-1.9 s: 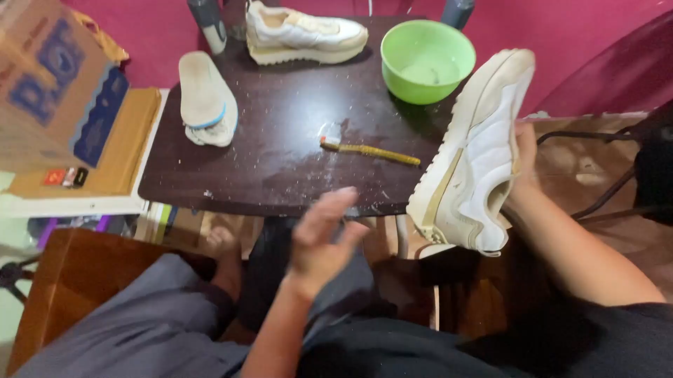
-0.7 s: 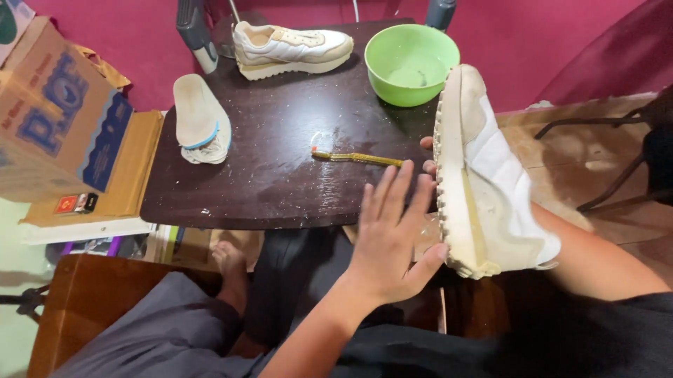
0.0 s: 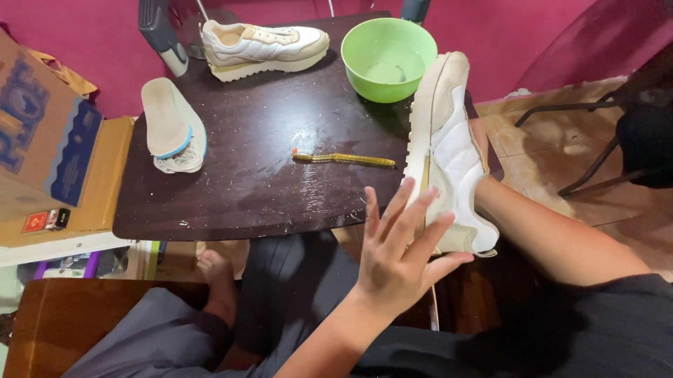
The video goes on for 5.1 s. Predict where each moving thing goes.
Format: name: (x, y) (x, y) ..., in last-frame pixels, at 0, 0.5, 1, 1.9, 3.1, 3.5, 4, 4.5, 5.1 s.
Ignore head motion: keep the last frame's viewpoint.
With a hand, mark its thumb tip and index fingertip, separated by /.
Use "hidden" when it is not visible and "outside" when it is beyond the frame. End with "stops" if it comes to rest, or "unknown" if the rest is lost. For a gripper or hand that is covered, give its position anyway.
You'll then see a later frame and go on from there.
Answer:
white and beige sneaker: (446, 158) (424, 168) (348, 176) (358, 178) (362, 174) (374, 154) (383, 145) (380, 147) (379, 154)
left hand: (475, 253)/(451, 218) (453, 257)/(417, 212) (403, 256)/(347, 210) (413, 259)/(353, 204) (416, 262)/(353, 252) (411, 253)/(355, 201) (351, 279)/(363, 273) (389, 308)/(373, 277) (410, 230)/(382, 193)
right hand: (437, 108)/(392, 124) (412, 124)/(364, 142) (376, 142)/(328, 161) (373, 156)/(343, 168) (382, 152)/(348, 174) (397, 139)/(370, 157) (396, 127)/(364, 143) (396, 123)/(364, 137) (393, 135)/(359, 148)

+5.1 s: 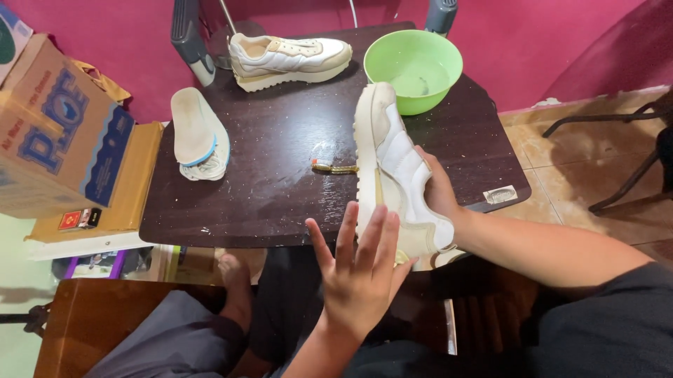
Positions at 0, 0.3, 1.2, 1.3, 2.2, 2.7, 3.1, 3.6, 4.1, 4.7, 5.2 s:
white and beige sneaker: (394, 173) (396, 179) (391, 189) (369, 203) (275, 230) (281, 242) (297, 255) (319, 268) (335, 285) (332, 288) (344, 292)
yellow toothbrush: (348, 169) (348, 169) (348, 169) (348, 169) (431, 46) (438, 45) (452, 78) (461, 69) (358, 233) (353, 218) (369, 253)
left hand: (423, 253)/(395, 216) (420, 254)/(406, 254) (355, 248)/(328, 202) (365, 217)/(381, 196) (261, 262)/(283, 242) (274, 269)/(284, 238) (285, 286)/(278, 242) (303, 297)/(315, 262) (318, 317)/(320, 266) (322, 360)/(316, 303) (335, 364)/(314, 300)
right hand: (409, 154)/(374, 165) (411, 155)/(375, 167) (406, 155)/(374, 164) (371, 165)/(345, 183) (458, 45)/(453, 49) (462, 52)/(460, 56) (479, 88)/(468, 82) (476, 100)/(473, 87) (407, 225)/(387, 224) (418, 210)/(376, 206) (385, 241)/(377, 230)

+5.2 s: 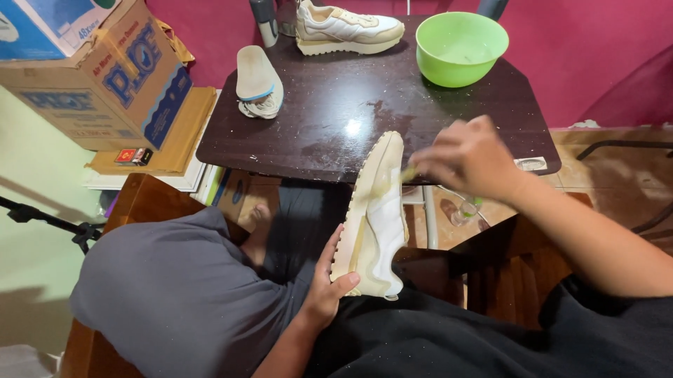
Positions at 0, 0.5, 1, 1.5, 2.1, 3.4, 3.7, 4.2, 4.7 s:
yellow toothbrush: (405, 176) (396, 170) (410, 179) (414, 171) (400, 172) (382, 226) (378, 224) (392, 229) (386, 222)
right hand: (420, 173)/(413, 163) (424, 163)/(416, 155) (453, 191)/(433, 173) (462, 177)/(429, 163) (442, 183)/(421, 166) (430, 225)/(410, 217) (428, 226)/(407, 214) (431, 228)/(416, 224) (432, 221)/(412, 216)

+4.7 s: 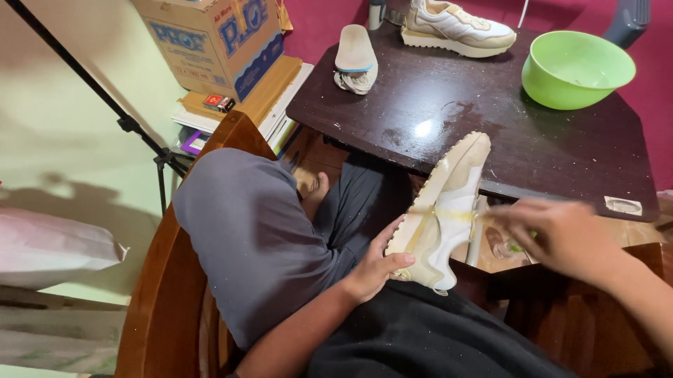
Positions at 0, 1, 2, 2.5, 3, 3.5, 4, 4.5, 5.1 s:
white and beige sneaker: (441, 213) (401, 174) (395, 185) (394, 185) (395, 183) (393, 184) stops
yellow toothbrush: (460, 215) (419, 200) (420, 170) (423, 154) (405, 192) (395, 200) (417, 177) (403, 196) (424, 171)
left hand: (412, 257)/(409, 218) (394, 223)/(368, 186) (380, 220)/(358, 192) (380, 220)/(358, 192) (397, 234)/(360, 193) (390, 229)/(356, 192) (380, 220)/(355, 193) stops
right hand: (504, 229)/(484, 219) (471, 195)/(451, 190) (432, 170)/(434, 167) (447, 153)/(453, 149) (417, 191)/(417, 190) (409, 195)/(408, 193) (444, 190)/(435, 174) (437, 196)/(427, 193) (449, 179)/(447, 179)

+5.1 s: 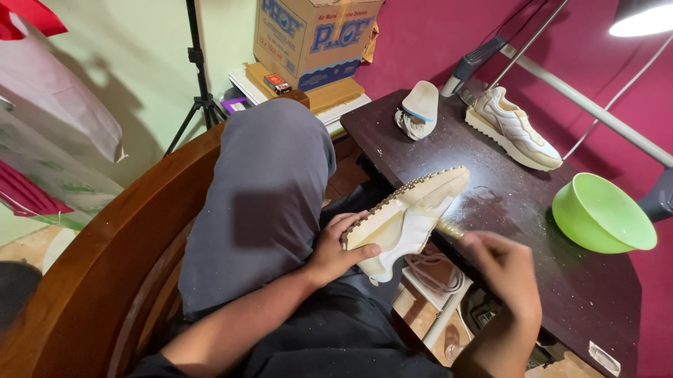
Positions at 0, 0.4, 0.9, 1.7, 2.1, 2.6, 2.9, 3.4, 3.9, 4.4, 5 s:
yellow toothbrush: (442, 224) (467, 203) (466, 211) (474, 193) (434, 224) (429, 225) (417, 240) (423, 245) (420, 238) (446, 214) (459, 214)
left hand: (377, 248)/(366, 213) (382, 269)/(371, 213) (385, 268)/(373, 211) (383, 270)/(373, 215) (384, 270)/(372, 215) (381, 266)/(367, 211) (380, 262)/(366, 212) (379, 267)/(363, 213) (378, 268)/(363, 214) (378, 271)/(364, 215) (381, 265)/(367, 216)
right hand: (463, 241)/(459, 242) (488, 233)/(486, 221) (489, 233)/(485, 223) (492, 224)/(488, 212) (461, 247)/(452, 239) (456, 247)/(447, 237) (451, 248)/(441, 247) (454, 252)/(447, 250) (449, 245)/(439, 244) (478, 231)/(471, 227) (483, 227)/(478, 219)

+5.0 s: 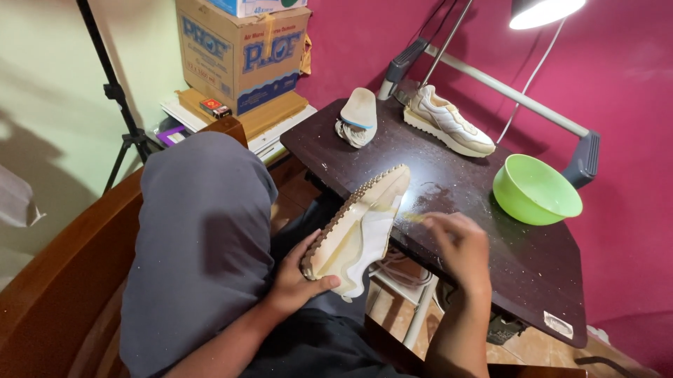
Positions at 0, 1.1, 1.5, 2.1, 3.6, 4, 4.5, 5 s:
yellow toothbrush: (405, 215) (421, 198) (396, 219) (383, 220) (362, 248) (353, 250) (369, 250) (424, 193)
right hand: (428, 224)/(424, 216) (441, 215)/(439, 210) (416, 228)/(412, 224) (410, 233)/(406, 230) (398, 241)/(397, 238) (390, 243)/(387, 240) (404, 246)/(398, 246) (443, 208)/(441, 203)

